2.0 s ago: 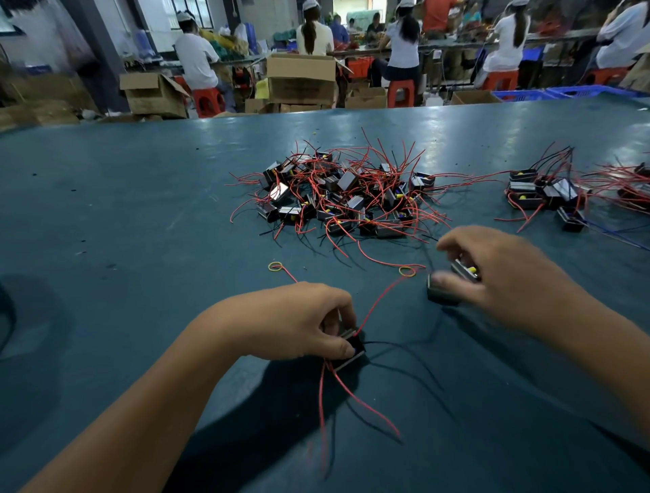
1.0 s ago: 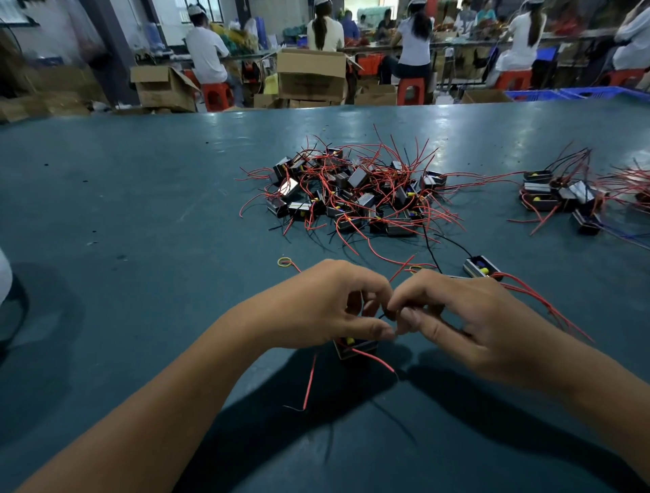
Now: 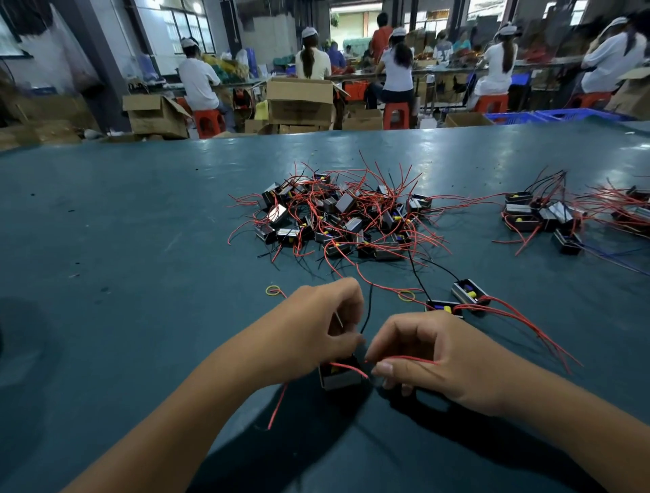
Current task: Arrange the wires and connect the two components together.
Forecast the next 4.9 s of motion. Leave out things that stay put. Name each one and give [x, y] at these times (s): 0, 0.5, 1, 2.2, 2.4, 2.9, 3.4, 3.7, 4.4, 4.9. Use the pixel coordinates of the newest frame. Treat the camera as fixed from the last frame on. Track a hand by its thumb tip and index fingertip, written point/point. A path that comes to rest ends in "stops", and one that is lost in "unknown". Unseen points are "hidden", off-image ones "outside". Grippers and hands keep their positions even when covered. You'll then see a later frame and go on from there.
black module with red and black wires: [340, 373] [348, 382] [346, 382] [354, 367] [357, 368] [364, 370] [357, 375] stops
left hand: [359, 338]/[353, 327] [373, 351]/[387, 347] [387, 357]/[382, 350] [390, 313]/[390, 302] [409, 320]/[395, 317] [407, 308]/[396, 308] [396, 305]/[389, 316] [392, 306]/[386, 319] [393, 306]/[387, 323] [399, 294]/[398, 291]
right hand: [376, 366]/[374, 362] [392, 348]/[385, 349] [414, 305]/[405, 294] [404, 302]/[402, 303] [406, 302]/[403, 303] [409, 297]/[406, 297] [408, 295]/[405, 298] [408, 292]/[405, 296] [400, 297]/[396, 300] [395, 301]/[396, 306]

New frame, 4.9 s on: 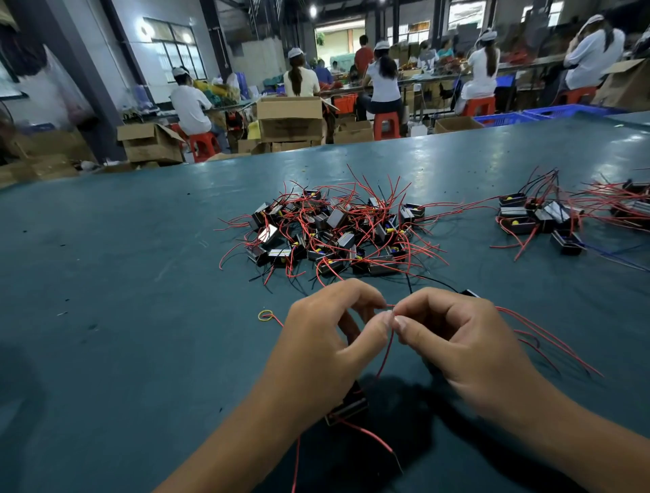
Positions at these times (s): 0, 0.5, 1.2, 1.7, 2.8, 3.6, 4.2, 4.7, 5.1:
black module with red and black wires: hidden [441, 347] [437, 345] [435, 347] [440, 349] [445, 349] [444, 351] [442, 357] [469, 390]
left hand: [390, 315]/[390, 311] [380, 320]/[376, 351] [376, 330]/[380, 322] [384, 327]/[376, 344] [388, 328]/[381, 340] [372, 331]/[376, 322] [386, 315]/[382, 346] [379, 321]/[372, 350] [373, 324]/[365, 327]
right hand: [388, 322]/[389, 328] [390, 336]/[388, 338] [391, 338]/[389, 337] [391, 335]/[388, 335] [394, 333]/[390, 332] [397, 330]/[397, 333] [395, 332]/[396, 336] [392, 338]/[399, 342] [421, 294]/[415, 308]

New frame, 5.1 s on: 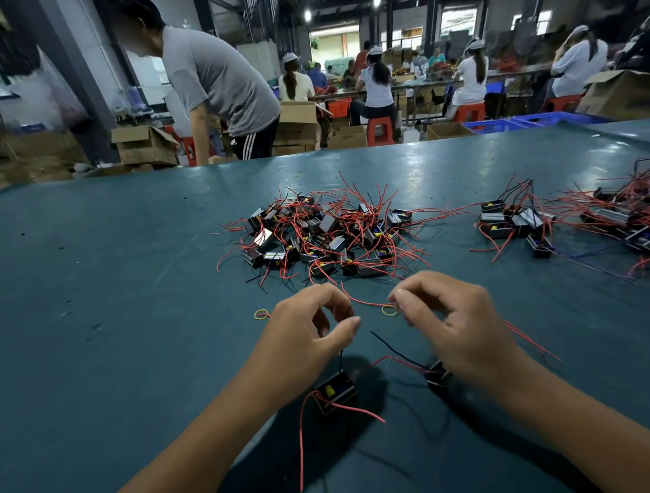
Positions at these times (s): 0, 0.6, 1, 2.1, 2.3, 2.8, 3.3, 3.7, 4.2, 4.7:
black module with red and black wires: [334, 392] [335, 394] [334, 403] [340, 402] [338, 404] [339, 404] [340, 405] [333, 410] stops
black module with red and black wires: [439, 374] [451, 378] [451, 377] [416, 362] [414, 362] [416, 362] [416, 362] [416, 354] [416, 345] [416, 335]
left hand: [358, 319]/[350, 321] [369, 320]/[357, 321] [374, 326]/[358, 325] [373, 317]/[368, 329] [371, 316]/[366, 328] [376, 319]/[371, 333] [382, 327]/[375, 339] [375, 313]/[369, 321] [363, 326]/[360, 345] [366, 321]/[368, 319]
right hand: [399, 291]/[394, 304] [399, 320]/[383, 352] [408, 352]/[394, 355] [382, 310]/[376, 312] [381, 308]/[376, 310] [378, 311]/[375, 314] [379, 313]/[380, 320] [374, 321]/[375, 328] [374, 331]/[377, 335] [375, 330]/[376, 336]

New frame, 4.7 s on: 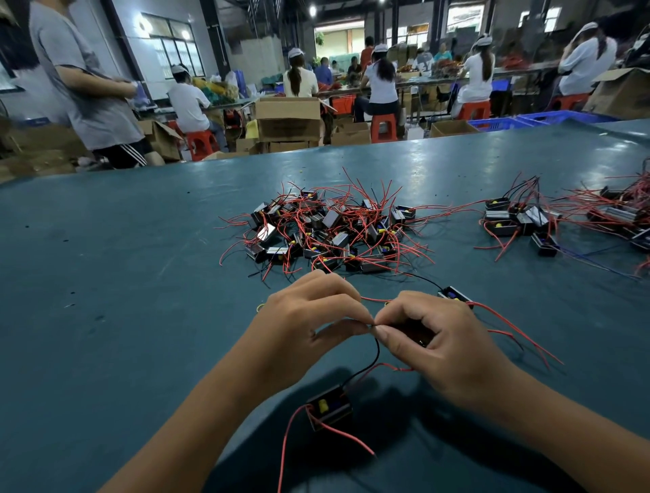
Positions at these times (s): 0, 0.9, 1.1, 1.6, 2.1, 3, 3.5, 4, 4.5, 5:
black module with red and black wires: [416, 332] [399, 340] [408, 336] [419, 332] [413, 335] [405, 340] [418, 333] [428, 326] [431, 361] [431, 361]
left hand: [366, 317]/[368, 315] [363, 334]/[360, 345] [365, 316]/[363, 324] [369, 319]/[370, 315] [376, 317]/[368, 335] [373, 324]/[363, 345] [369, 334]/[377, 342] [372, 335]/[367, 340] [357, 329]/[361, 330] [384, 361]/[378, 350]
right hand: [375, 327]/[375, 333] [372, 331]/[376, 337] [376, 328]/[380, 333] [378, 325]/[380, 331] [378, 329]/[380, 333] [375, 329]/[379, 339] [382, 322]/[383, 330] [383, 317]/[386, 326] [396, 301]/[400, 309] [399, 365]/[400, 336]

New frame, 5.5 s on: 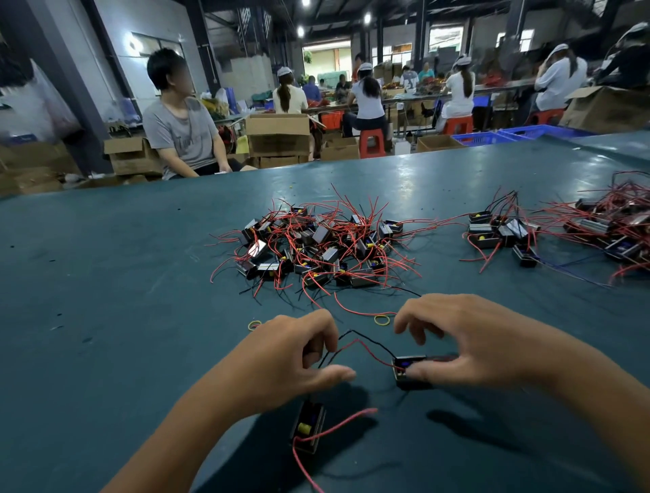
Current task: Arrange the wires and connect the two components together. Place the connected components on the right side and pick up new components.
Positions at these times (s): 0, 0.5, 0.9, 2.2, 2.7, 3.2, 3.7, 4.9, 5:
black module with red and black wires: [309, 425] [312, 425] [348, 370] [357, 335] [467, 205] [476, 214] stops
black module with red and black wires: [412, 371] [400, 369] [373, 358] [375, 331] [462, 229] [478, 240] stops
left hand: [357, 369]/[327, 353] [329, 428]/[306, 399] [354, 358]/[339, 360] [363, 327]/[341, 329] [348, 323]/[346, 338] [344, 325]/[340, 340] [344, 326]/[340, 341] [354, 315]/[356, 309] [355, 325]/[352, 313]
right hand: [405, 370]/[398, 331] [400, 378]/[401, 353] [366, 363]/[374, 351] [359, 335]/[366, 342] [471, 211]/[458, 235] [411, 270]/[416, 266] [400, 228]/[390, 223] [352, 361]/[343, 348] [364, 347]/[354, 341]

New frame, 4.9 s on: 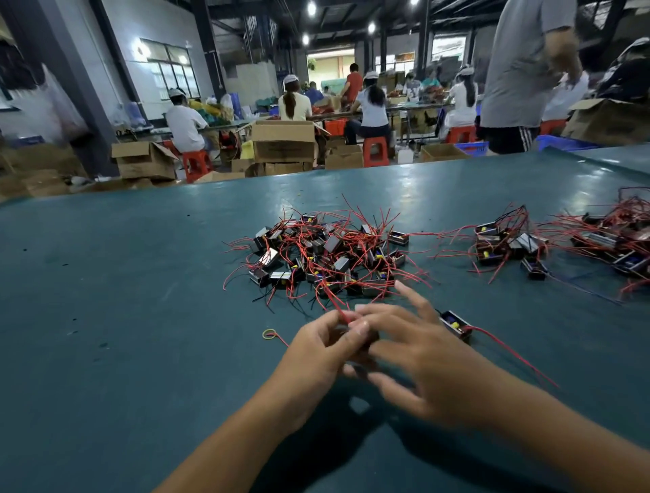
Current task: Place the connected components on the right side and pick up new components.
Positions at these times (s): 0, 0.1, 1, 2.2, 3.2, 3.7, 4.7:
black module with red and black wires: [357, 338] [356, 335] [366, 346] [372, 361] [315, 324] [360, 337] [360, 342]
small yellow rubber band: hidden hidden hidden [399, 332] [470, 276] [415, 333] hidden
left hand: [373, 327]/[372, 321] [373, 337]/[369, 324] [372, 344]/[372, 330] [402, 367]/[374, 380] [329, 314]/[330, 332] [371, 350]/[367, 330] [357, 339]/[362, 335]
right hand: [371, 373]/[361, 359] [383, 359]/[372, 352] [387, 342]/[389, 338] [406, 338]/[411, 339] [475, 275]/[466, 284] [432, 311]/[423, 310] [395, 350]/[390, 348]

